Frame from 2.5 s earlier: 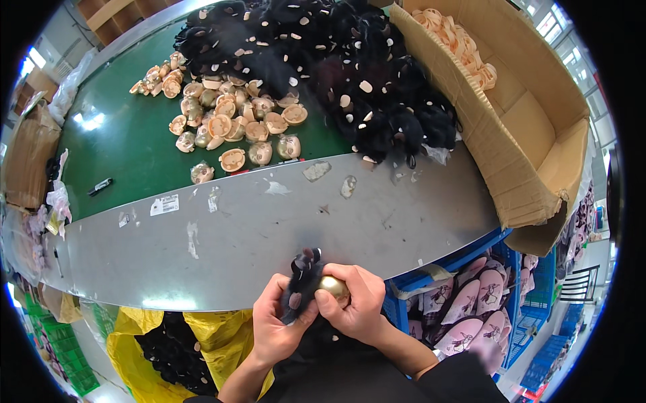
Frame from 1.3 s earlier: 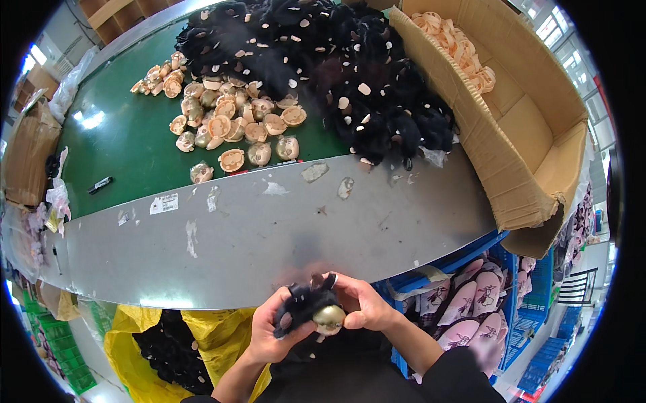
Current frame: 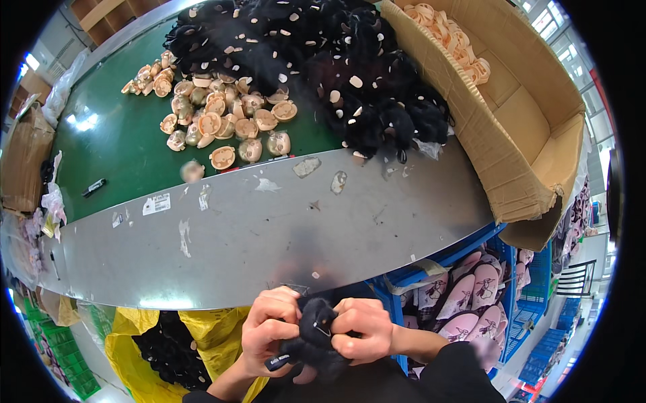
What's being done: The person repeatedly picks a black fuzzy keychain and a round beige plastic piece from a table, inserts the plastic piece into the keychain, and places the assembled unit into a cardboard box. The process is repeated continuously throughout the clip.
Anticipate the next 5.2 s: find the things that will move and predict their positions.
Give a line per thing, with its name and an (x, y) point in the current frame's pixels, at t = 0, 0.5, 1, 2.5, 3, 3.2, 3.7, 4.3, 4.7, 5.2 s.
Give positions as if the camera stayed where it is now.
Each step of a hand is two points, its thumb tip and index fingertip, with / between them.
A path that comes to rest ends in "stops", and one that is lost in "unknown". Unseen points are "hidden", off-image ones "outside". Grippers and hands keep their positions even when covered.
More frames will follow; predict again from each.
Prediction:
black fuzzy keychain: (315, 341) (302, 320) (293, 340) (324, 301) (300, 299) (297, 300) (300, 302) (302, 308) (283, 288) (284, 281)
left hand: (315, 355)/(302, 335) (309, 317)/(288, 326) (303, 340)/(273, 317) (313, 310)/(299, 294) (293, 301)/(282, 309) (289, 296)/(279, 304) (290, 295)/(276, 265) (299, 302)/(295, 282) (270, 287)/(262, 263) (264, 283)/(270, 268)
right hand: (334, 342)/(334, 340) (310, 333)/(322, 319) (309, 350)/(325, 356) (330, 292)/(337, 263) (301, 309)/(303, 256) (296, 310)/(294, 260) (303, 315)/(300, 323) (340, 328)/(321, 299) (497, 103)/(496, 91) (482, 138)/(483, 122)

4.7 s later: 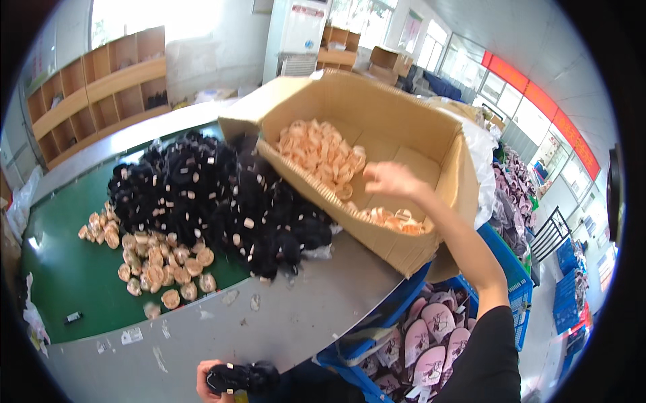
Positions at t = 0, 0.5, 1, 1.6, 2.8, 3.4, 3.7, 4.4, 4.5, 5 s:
black fuzzy keychain: (240, 378) (239, 373) (255, 367) (244, 373) (234, 385) (219, 393) (223, 387) (230, 395) (226, 390) outside
round beige slotted plastic piece: hidden hidden (273, 346) (375, 175) hidden hidden hidden hidden hidden hidden
round beige slotted plastic piece: hidden hidden hidden hidden (221, 354) (223, 359) (230, 385) (231, 386) (229, 386) (236, 398)
left hand: (230, 378)/(221, 365) (226, 376)/(227, 367) (255, 369)/(244, 357) (235, 371)/(233, 360) (228, 386)/(219, 380) (212, 392)/(203, 387) (229, 387)/(216, 382) (251, 387)/(228, 379) (247, 385)/(214, 378) (262, 400)/(243, 396)
right hand: (369, 189)/(369, 177) (373, 218)/(373, 203) (278, 367)/(255, 327) (362, 179)/(374, 173) (247, 361)/(237, 343) (229, 366)/(237, 365) (216, 355)/(234, 377) (210, 359)/(224, 367) (212, 364)/(228, 374) (218, 365)/(239, 389)

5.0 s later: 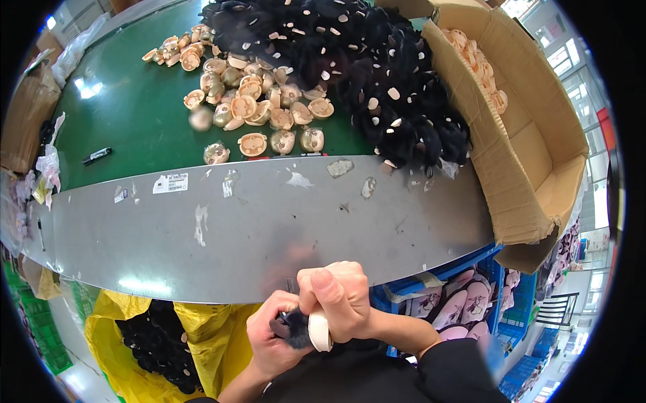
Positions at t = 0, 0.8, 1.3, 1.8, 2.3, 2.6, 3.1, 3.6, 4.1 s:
black fuzzy keychain: (294, 326) (298, 262) (296, 271) (230, 296) hidden hidden hidden hidden hidden
round beige slotted plastic piece: (320, 330) (318, 280) hidden hidden hidden hidden hidden hidden hidden
gold plastic doll face: (312, 139) (312, 139) (312, 139) (312, 139) (309, 141) (318, 132) (352, 166) (390, 208) hidden
black fuzzy keychain: hidden hidden hidden hidden hidden hidden hidden (360, 162) (345, 183)
left hand: (324, 325)/(302, 312) (305, 288)/(287, 288) (309, 283)/(297, 283) (221, 301)/(210, 301) (178, 333)/(163, 326) (165, 329)/(160, 327) (222, 308)/(224, 314) (286, 276)/(292, 267) (308, 254)/(299, 233)
right hand: (316, 272)/(314, 309) (295, 279)/(335, 281) (318, 248)/(309, 245) (286, 229)/(298, 213) (307, 151)/(315, 132) (316, 134)/(321, 121) (410, 105)/(404, 103) (371, 192)/(375, 191) (351, 159)/(364, 157)

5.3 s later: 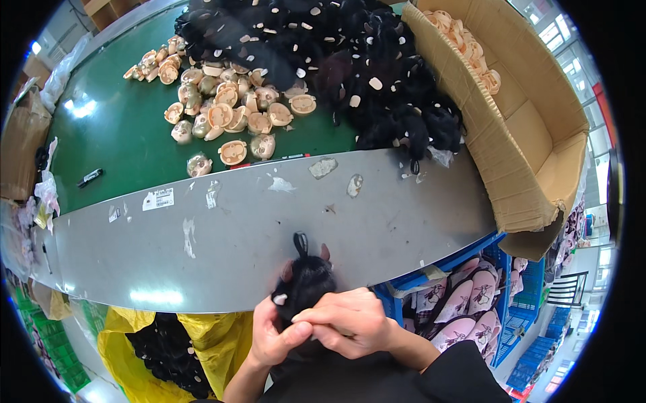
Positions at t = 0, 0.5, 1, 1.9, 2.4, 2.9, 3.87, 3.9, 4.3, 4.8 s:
gold plastic doll face: hidden (339, 298) (337, 304) (334, 328) (319, 372) (334, 315) (343, 316) (344, 317) (342, 330) (345, 321)
black fuzzy keychain: (305, 285) (287, 316) (289, 329) (272, 346) (269, 363) (298, 307) (321, 331) (321, 332) (307, 317) (314, 315)
left hand: (305, 327)/(311, 286) (289, 313)/(285, 288) (296, 343)/(295, 308) (284, 341)/(273, 322) (286, 364)/(281, 355) (309, 313)/(311, 307) (332, 351)/(333, 326) (335, 351)/(336, 332) (321, 320)/(316, 304) (324, 322)/(319, 316)
right hand: (312, 326)/(302, 316) (310, 298)/(326, 302) (305, 304)/(318, 300) (321, 330)/(315, 314) (297, 365)/(295, 353) (315, 326)/(317, 284) (338, 332)/(323, 296) (339, 333)/(323, 297) (339, 341)/(332, 303) (324, 330)/(340, 290)

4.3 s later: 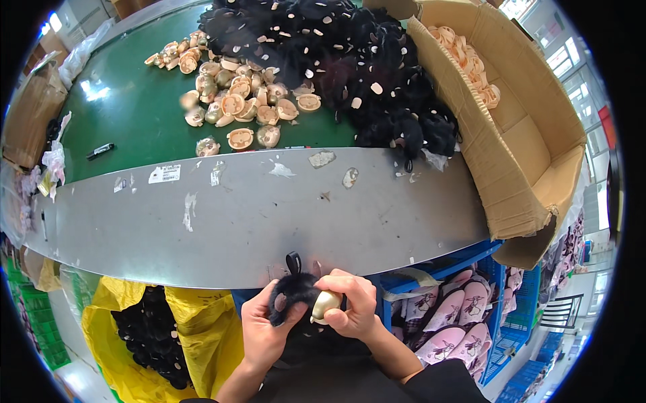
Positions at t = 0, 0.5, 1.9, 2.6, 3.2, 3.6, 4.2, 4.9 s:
gold plastic doll face: (326, 305) (331, 297) (322, 332) hidden hidden hidden hidden hidden
black fuzzy keychain: (294, 297) (301, 296) (305, 320) (312, 359) (352, 381) (382, 389) (384, 362) (294, 282)
left hand: (307, 301)/(304, 286) (311, 304)/(306, 298) (305, 334)/(301, 320) (310, 371)/(303, 354) (363, 386)/(341, 387) (378, 386)/(362, 388) (365, 369)/(368, 366) (287, 294)/(277, 282)
right hand: (323, 320)/(320, 284) (309, 309)/(329, 271) (337, 340)/(301, 308) (315, 376)/(324, 362) (364, 390)/(365, 376) (397, 384)/(392, 381) (395, 374)/(398, 362) (292, 296)/(303, 277)

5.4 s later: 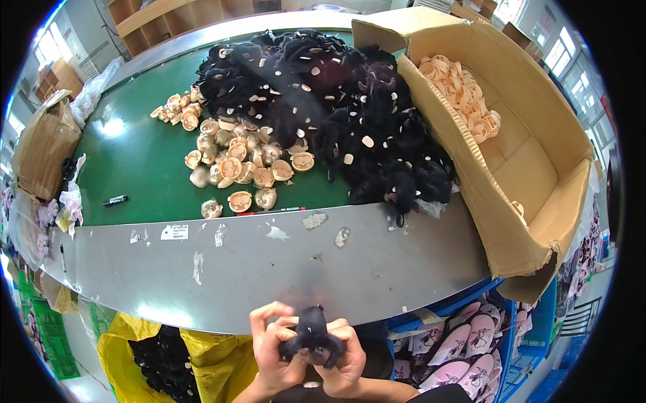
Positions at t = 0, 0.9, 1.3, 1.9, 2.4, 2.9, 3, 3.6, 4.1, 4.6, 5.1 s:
black fuzzy keychain: (313, 340) (292, 332) (287, 327) (316, 326) (304, 332) (297, 318) (293, 319) (301, 318) (310, 324) (280, 345) (279, 348)
round beige slotted plastic piece: hidden hidden hidden hidden hidden hidden hidden (468, 165) (343, 296) (296, 337) (295, 338)
left hand: (315, 342)/(296, 343) (300, 329)/(276, 317) (303, 320)/(277, 303) (323, 347)/(299, 305) (314, 335)/(298, 324) (279, 327)/(287, 310) (275, 331)/(287, 313) (288, 334)/(288, 310) (314, 336)/(305, 318) (300, 348)/(293, 333) (297, 353)/(295, 340)
right hand: (309, 356)/(322, 339) (295, 349)/(304, 333) (282, 371)/(299, 338) (320, 341)/(326, 346) (315, 343)/(319, 329) (506, 159)/(507, 148) (484, 178)/(487, 153) (465, 171)/(468, 161) (362, 293)/(356, 267) (294, 340)/(292, 315) (294, 343)/(288, 319)

